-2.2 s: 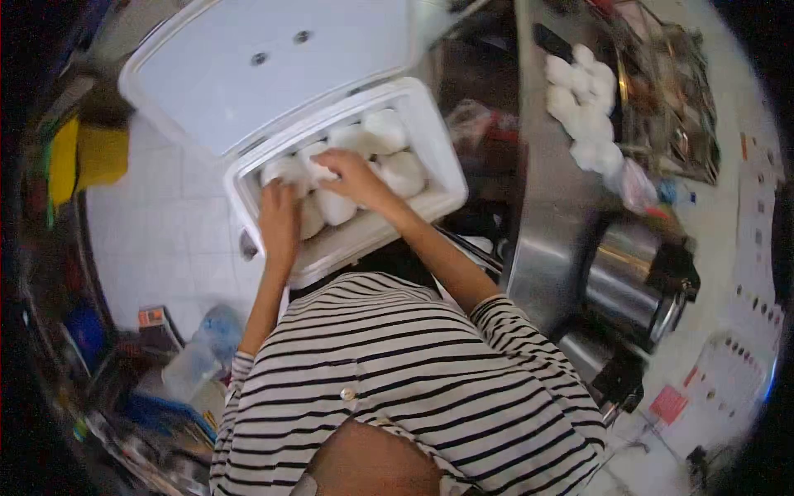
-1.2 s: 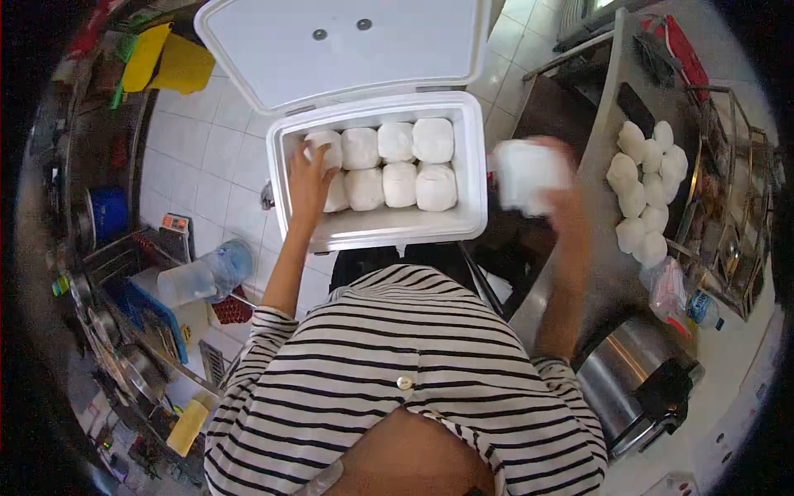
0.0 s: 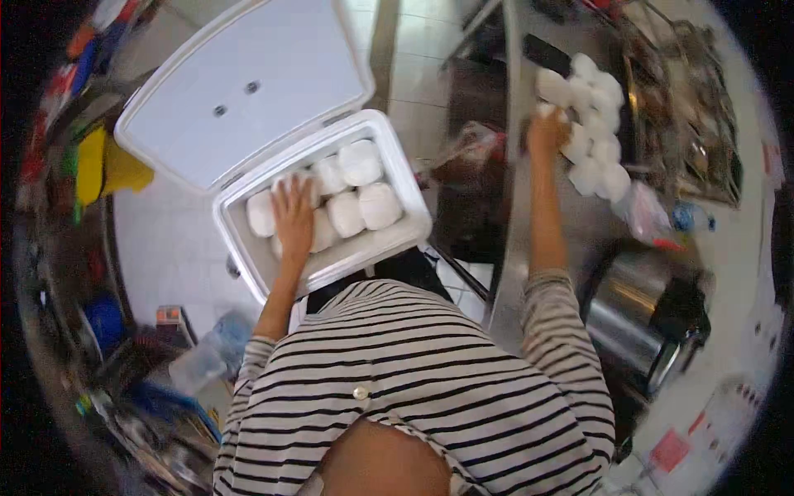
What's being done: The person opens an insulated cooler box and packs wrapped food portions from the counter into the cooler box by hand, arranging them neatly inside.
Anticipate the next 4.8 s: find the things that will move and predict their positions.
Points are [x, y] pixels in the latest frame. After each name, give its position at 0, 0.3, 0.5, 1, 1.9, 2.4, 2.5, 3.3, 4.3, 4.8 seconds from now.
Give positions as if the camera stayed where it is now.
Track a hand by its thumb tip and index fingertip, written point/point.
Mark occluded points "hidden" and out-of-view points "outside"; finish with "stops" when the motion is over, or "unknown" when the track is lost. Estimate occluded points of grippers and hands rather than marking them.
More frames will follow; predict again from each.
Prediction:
white wrapped food portion: [547, 120] [533, 133] [432, 171] [326, 174] [326, 172] [319, 175] [320, 175] [326, 176] stops
white wrapped food portion: [576, 141] [576, 141] [576, 141] [576, 141] [535, 137] [353, 157] stops
white wrapped food portion: [586, 176] [586, 176] [586, 176] [586, 176] [586, 176] [586, 176] [586, 176] [582, 173] [297, 250] [281, 249]
left hand: [308, 208]/[310, 180] [313, 192]/[308, 178] [310, 194]/[305, 181] [326, 192]/[313, 166] [346, 181]/[342, 169] [326, 192]/[322, 167] [330, 188]/[328, 162] [315, 194]/[306, 169] [231, 245]/[221, 235] [280, 259]/[274, 239]
right hand: [532, 112]/[556, 108] [522, 124]/[542, 114] [437, 164]/[427, 146] [324, 187]/[334, 152] [526, 135]/[537, 127] [337, 164]/[358, 137] [345, 168]/[358, 143] [561, 167]/[588, 165] [282, 260]/[297, 224] [294, 242]/[294, 232]

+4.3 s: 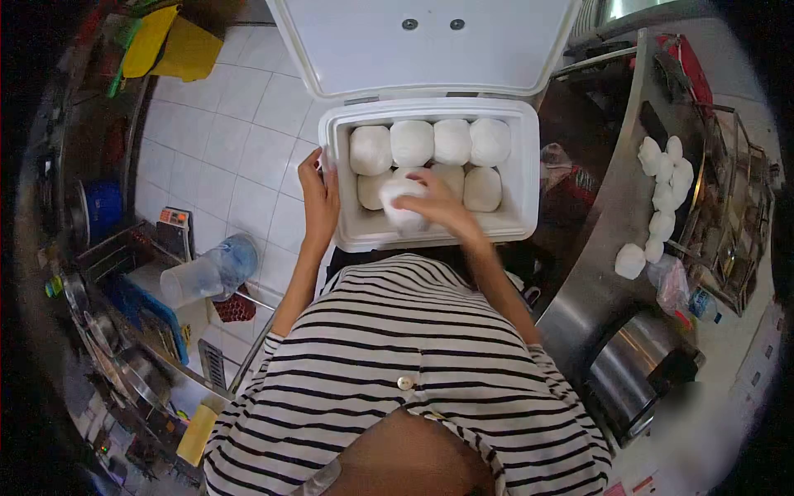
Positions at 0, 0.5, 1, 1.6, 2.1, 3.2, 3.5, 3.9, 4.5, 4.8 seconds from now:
white wrapped food portion: [404, 201] [375, 192] [378, 191] [370, 195] stops
white wrapped food portion: [630, 260] [630, 260] [631, 258] [445, 206] [410, 187] [420, 186] [414, 186] stops
white wrapped food portion: [649, 155] [649, 155] [649, 155] [649, 155] [649, 155] [627, 181] [484, 197] [452, 183] stops
white wrapped food portion: [654, 249] [654, 249] [654, 249] [654, 249] [654, 249] [654, 249] [654, 249] [654, 249] [650, 243] [628, 263]
left hand: [335, 167]/[322, 152] [374, 203]/[378, 179] [387, 213]/[395, 181] [417, 192]/[427, 189] [410, 198]/[413, 183] [435, 205]/[436, 189] [431, 208]/[434, 186] [451, 209]/[462, 182] [473, 205]/[478, 189] [470, 202]/[475, 187]
right hand: [394, 206]/[410, 174] [396, 191]/[397, 181] [622, 249]/[643, 253] [446, 210]/[448, 191] [402, 178]/[419, 167] [621, 180]/[635, 175] [477, 220]/[481, 179] [460, 202]/[466, 176] [640, 239]/[658, 237] [629, 249]/[644, 262]

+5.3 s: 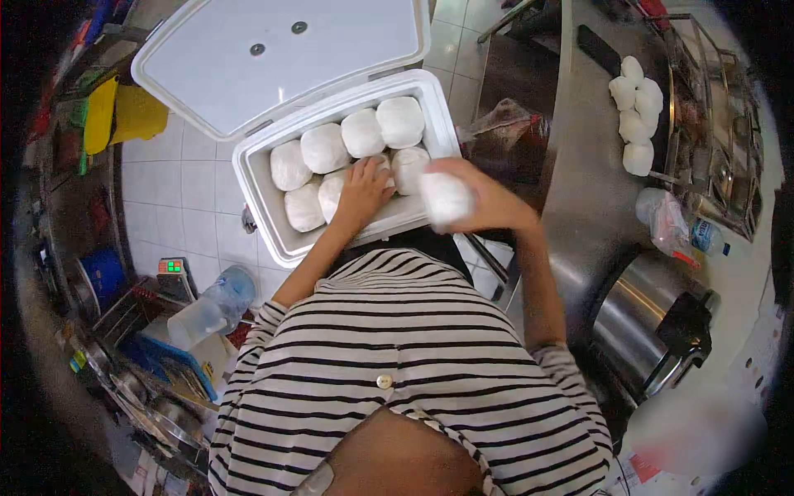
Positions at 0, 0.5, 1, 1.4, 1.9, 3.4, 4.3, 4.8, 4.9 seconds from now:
white wrapped food portion: [445, 200] [419, 171] stops
white wrapped food portion: [638, 157] [638, 157] [634, 152] [550, 168] [274, 167] stops
white wrapped food portion: [633, 126] [633, 126] [633, 126] [633, 126] [633, 126] [453, 155] [323, 145] stops
left hand: [392, 190]/[390, 172] [409, 182]/[409, 150] [411, 180]/[410, 151] [272, 194]/[262, 181] [258, 193]/[243, 173] [280, 182]/[267, 160] [326, 165]/[315, 135] [327, 164]/[313, 141] [335, 164]/[332, 139]
right hand: [447, 230]/[431, 169] [426, 191]/[412, 172] [618, 146]/[644, 151] [546, 174]/[551, 138] [277, 189]/[262, 159] [459, 157]/[444, 123] [625, 104]/[623, 106] [626, 107]/[639, 95] [627, 109]/[640, 103]

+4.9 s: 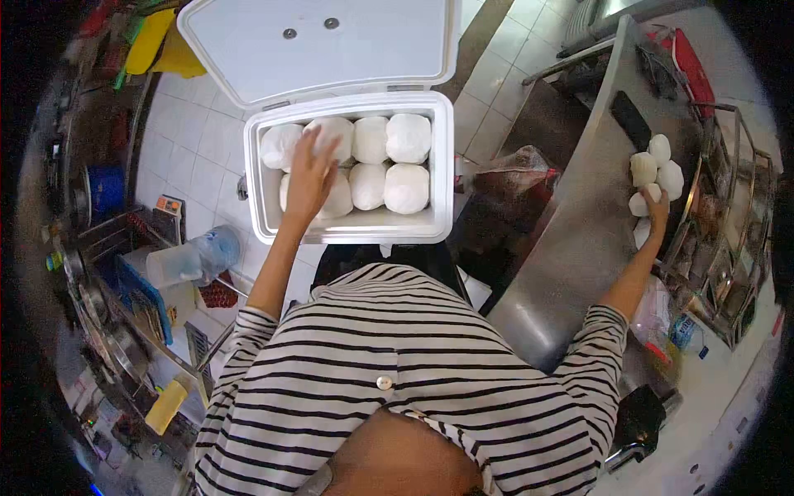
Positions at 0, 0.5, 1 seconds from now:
white wrapped food portion: [646, 198] [396, 155] [362, 133]
left hand: [334, 160]/[337, 136] [335, 164]/[338, 141] [356, 156]/[359, 123]
right hand: [644, 187]/[659, 185] [391, 145]/[407, 131] [362, 143]/[377, 111]

